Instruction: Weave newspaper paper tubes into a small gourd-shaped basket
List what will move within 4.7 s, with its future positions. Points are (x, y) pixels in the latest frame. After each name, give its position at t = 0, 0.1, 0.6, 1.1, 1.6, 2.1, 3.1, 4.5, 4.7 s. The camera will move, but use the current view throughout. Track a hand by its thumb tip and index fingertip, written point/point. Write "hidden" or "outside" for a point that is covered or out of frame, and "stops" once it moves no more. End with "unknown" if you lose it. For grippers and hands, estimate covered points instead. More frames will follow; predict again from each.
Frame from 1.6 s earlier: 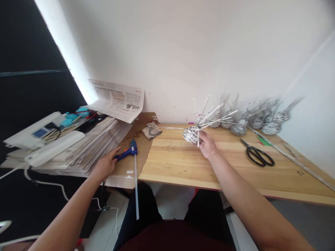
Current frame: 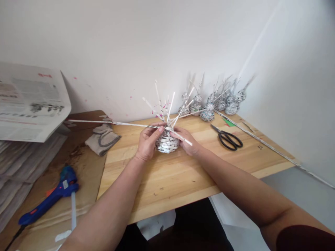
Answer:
woven newspaper basket with protruding paper tubes: (167, 140) (168, 141) (167, 141) (168, 141) (168, 141) (169, 141) (173, 143) stops
left hand: (165, 128)/(165, 124) (167, 129)/(165, 126) (163, 125)/(160, 125) (169, 129)/(164, 130) (169, 129)/(164, 130) (170, 130)/(168, 129) (171, 132)/(168, 133) (171, 132)/(170, 133) (172, 133)/(171, 134)
right hand: (170, 133)/(167, 131) (169, 134)/(166, 132) (169, 135)/(173, 128) (173, 135)/(170, 130) (171, 133)/(173, 131) (174, 130)/(172, 130) (174, 127)/(178, 129) (174, 133)/(175, 131) (174, 135)/(175, 131)

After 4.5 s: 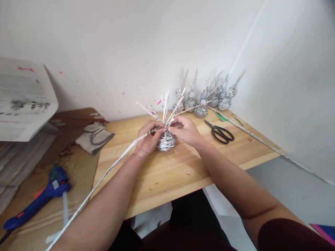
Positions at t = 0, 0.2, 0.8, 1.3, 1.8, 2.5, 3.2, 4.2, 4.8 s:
right hand: (168, 129)/(169, 126) (168, 130)/(169, 127) (169, 130)/(168, 126) (169, 129)/(169, 130) (170, 126)/(169, 126) (173, 122)/(171, 123) (168, 126)/(170, 125) (171, 129)/(173, 128) (167, 128)/(169, 128)

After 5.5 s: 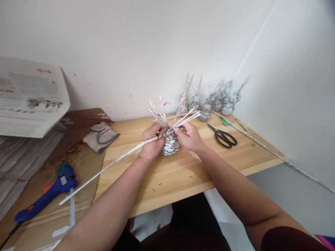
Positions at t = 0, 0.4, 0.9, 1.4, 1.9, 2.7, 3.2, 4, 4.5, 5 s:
woven newspaper basket with protruding paper tubes: (171, 142) (171, 143) (169, 146) (168, 146) (171, 145) (169, 145) (168, 142) (168, 142) (168, 141) (167, 135)
left hand: (165, 129)/(168, 128) (166, 130)/(167, 130) (171, 136)/(167, 134) (171, 136)/(168, 134) (173, 134)/(169, 132) (167, 126)/(162, 129) (169, 128)/(163, 128) (168, 130)/(163, 129) (166, 126)/(157, 124) (176, 138)/(174, 123)
right hand: (173, 128)/(172, 129) (172, 130)/(170, 130) (171, 130)/(171, 130) (168, 136)/(173, 134) (171, 127)/(175, 129) (170, 128)/(172, 130) (170, 130)/(172, 130) (171, 133)/(172, 132) stops

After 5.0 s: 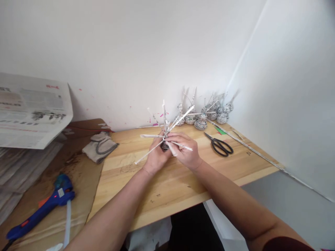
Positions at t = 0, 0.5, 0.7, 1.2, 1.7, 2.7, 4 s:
woven newspaper basket with protruding paper tubes: (165, 144) (163, 142) (164, 149) (161, 153) (165, 147) (167, 146) (168, 149)
left hand: (174, 147)/(172, 132) (162, 137)/(159, 124) (163, 143)/(164, 128) (159, 144)/(163, 135) (166, 141)/(162, 134) (167, 138)/(158, 136) (169, 143)/(164, 144)
right hand: (169, 142)/(165, 141) (179, 134)/(173, 133) (173, 134)/(168, 130) (175, 137)/(172, 124) (171, 138)/(168, 134) (173, 135)/(169, 134) (178, 132)/(177, 133)

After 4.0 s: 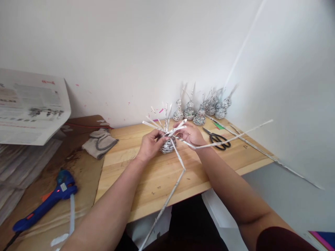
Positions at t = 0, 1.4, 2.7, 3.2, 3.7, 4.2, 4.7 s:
right hand: (177, 127)/(176, 128) (168, 133)/(168, 133) (170, 134)/(165, 132) (168, 135)/(165, 135) (167, 136)/(166, 134) (169, 135)/(168, 134) (169, 133)/(170, 134)

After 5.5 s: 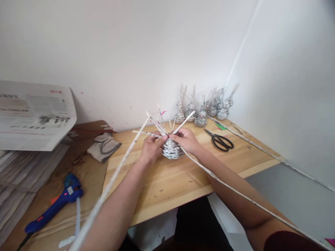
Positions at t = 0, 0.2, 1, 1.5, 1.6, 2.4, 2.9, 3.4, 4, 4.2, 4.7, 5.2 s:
left hand: (170, 137)/(165, 137) (170, 137)/(164, 137) (170, 138)/(156, 119) (167, 134)/(165, 130) (168, 138)/(166, 134) (166, 133)/(161, 132) (169, 136)/(167, 135) (171, 137)/(166, 135) (168, 134)/(166, 135) (168, 134)/(165, 140) (167, 136)/(168, 133) (168, 140)/(167, 139)
right hand: (169, 136)/(170, 136) (168, 136)/(170, 137) (166, 139)/(170, 139) (167, 141)/(167, 141) (169, 140)/(168, 139) (168, 139)/(167, 139) (170, 136)/(170, 138) (168, 136)/(169, 134) (175, 131)/(176, 132) (176, 130)/(176, 132) (173, 133)/(174, 135) (173, 135)/(174, 136)

